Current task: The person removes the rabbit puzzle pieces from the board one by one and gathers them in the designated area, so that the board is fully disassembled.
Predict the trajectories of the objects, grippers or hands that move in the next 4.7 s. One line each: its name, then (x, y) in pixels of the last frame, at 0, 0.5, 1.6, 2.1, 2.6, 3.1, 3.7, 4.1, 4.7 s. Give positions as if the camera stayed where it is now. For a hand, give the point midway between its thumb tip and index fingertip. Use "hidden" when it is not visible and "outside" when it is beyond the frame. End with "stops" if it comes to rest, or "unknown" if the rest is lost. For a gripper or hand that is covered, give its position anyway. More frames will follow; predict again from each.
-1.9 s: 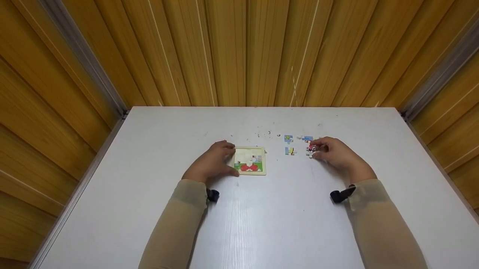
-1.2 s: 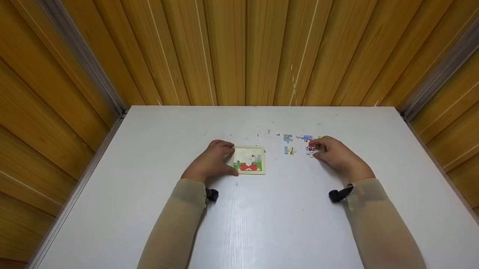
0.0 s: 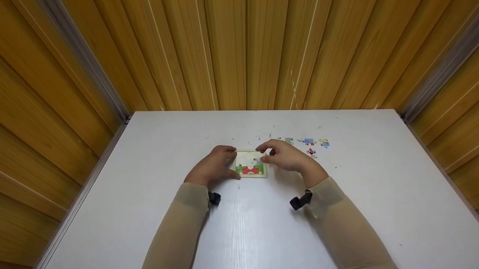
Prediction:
pale blue and white puzzle piece: (257, 161) (256, 162) (256, 162) (256, 163) (257, 162) (261, 157) (304, 148) (311, 150) (325, 152)
right hand: (263, 156) (259, 165) (260, 166) (259, 165) (259, 165) (262, 159) (303, 151) (312, 152) (328, 155)

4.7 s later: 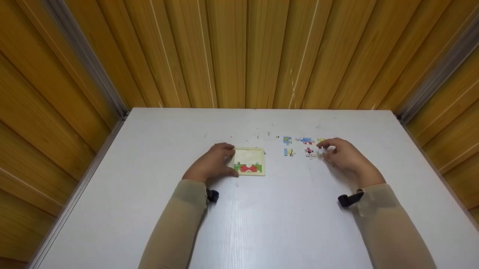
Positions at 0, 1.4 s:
right hand: (325, 154) (305, 149)

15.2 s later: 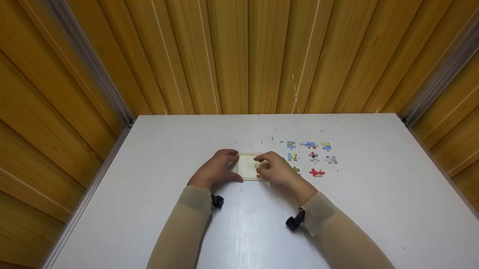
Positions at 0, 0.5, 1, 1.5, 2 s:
right hand: (260, 167) (259, 175) stops

